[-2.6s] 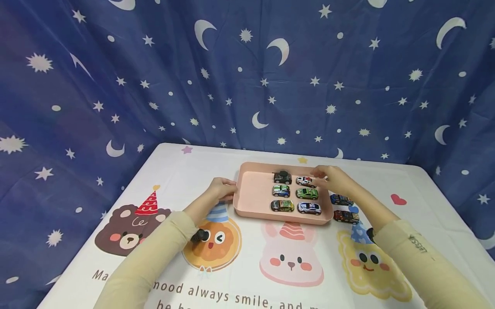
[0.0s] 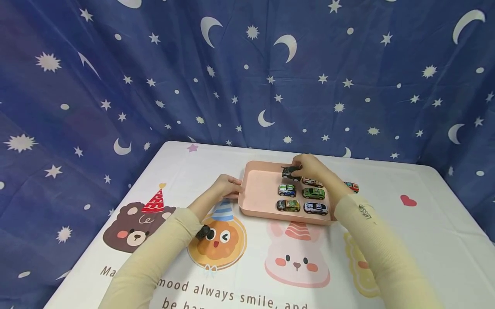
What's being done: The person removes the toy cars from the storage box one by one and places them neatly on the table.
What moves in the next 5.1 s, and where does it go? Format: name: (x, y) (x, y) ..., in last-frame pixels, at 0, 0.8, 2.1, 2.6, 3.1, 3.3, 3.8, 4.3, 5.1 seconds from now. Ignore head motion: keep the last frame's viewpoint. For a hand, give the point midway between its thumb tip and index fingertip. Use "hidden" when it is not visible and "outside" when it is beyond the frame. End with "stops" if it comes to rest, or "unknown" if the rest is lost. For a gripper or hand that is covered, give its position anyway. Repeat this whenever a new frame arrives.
black toy car: (292, 173) (308, 172) (346, 178) (366, 186) (374, 190) stops
right hand: (291, 173) (305, 170) (347, 176) (364, 183) (374, 187) (376, 188) (376, 189) (374, 186) (361, 180)

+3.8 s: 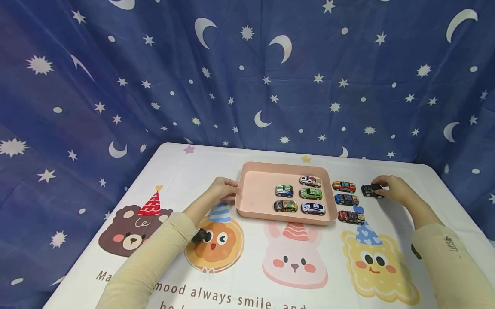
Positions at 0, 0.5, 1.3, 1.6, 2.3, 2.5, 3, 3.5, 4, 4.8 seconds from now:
right hand: (373, 188) (371, 185) (358, 180) (350, 179) (308, 176) (300, 177) (285, 184) (284, 190) stops

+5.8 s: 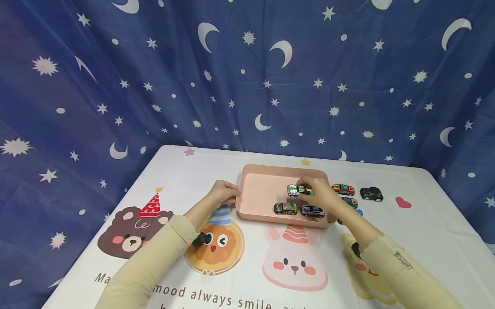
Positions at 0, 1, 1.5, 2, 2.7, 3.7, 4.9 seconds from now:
white, green and blue toy car: (299, 190) (329, 198) (347, 202) (367, 206) (375, 207) (375, 208) hidden
right hand: (297, 192) (325, 198) (349, 203) (367, 206) (374, 208) (375, 209) (351, 193)

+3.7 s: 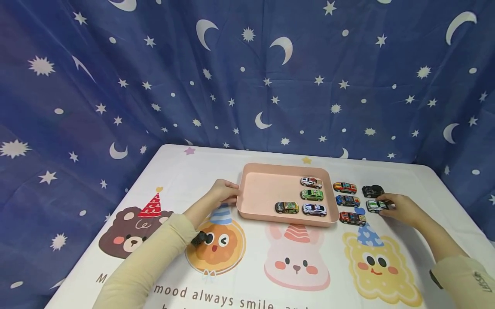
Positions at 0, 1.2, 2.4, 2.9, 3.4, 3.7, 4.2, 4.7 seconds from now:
right hand: (377, 207) (353, 191) (287, 202) (284, 206) (284, 207) (285, 207) (286, 205) (288, 204)

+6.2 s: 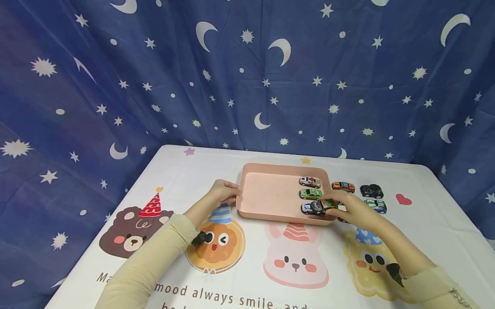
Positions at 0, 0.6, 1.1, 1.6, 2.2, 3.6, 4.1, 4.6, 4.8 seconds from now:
dark green and orange toy car: (326, 205) (359, 207) (373, 211) (383, 216) (381, 219) stops
right hand: (322, 205) (355, 209) (370, 212) (380, 217) (378, 220) (347, 192) (331, 182) (320, 178) (315, 177)

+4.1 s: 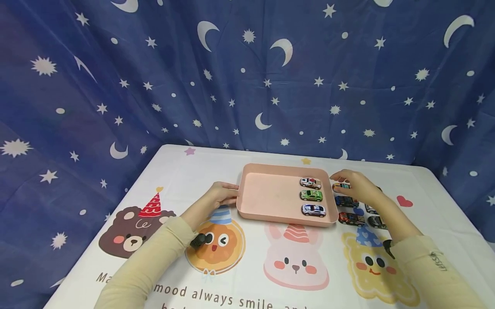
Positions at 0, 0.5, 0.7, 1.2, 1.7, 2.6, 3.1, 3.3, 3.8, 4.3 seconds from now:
white and red toy car: (310, 183) (310, 183) (310, 183) (309, 182) (309, 181) (309, 180) (309, 178) (309, 178) (313, 180) (321, 183)
right hand: (332, 184) (321, 179) (316, 178) (308, 181) (309, 183) (307, 180) (308, 179) (308, 180) (311, 182) (320, 184)

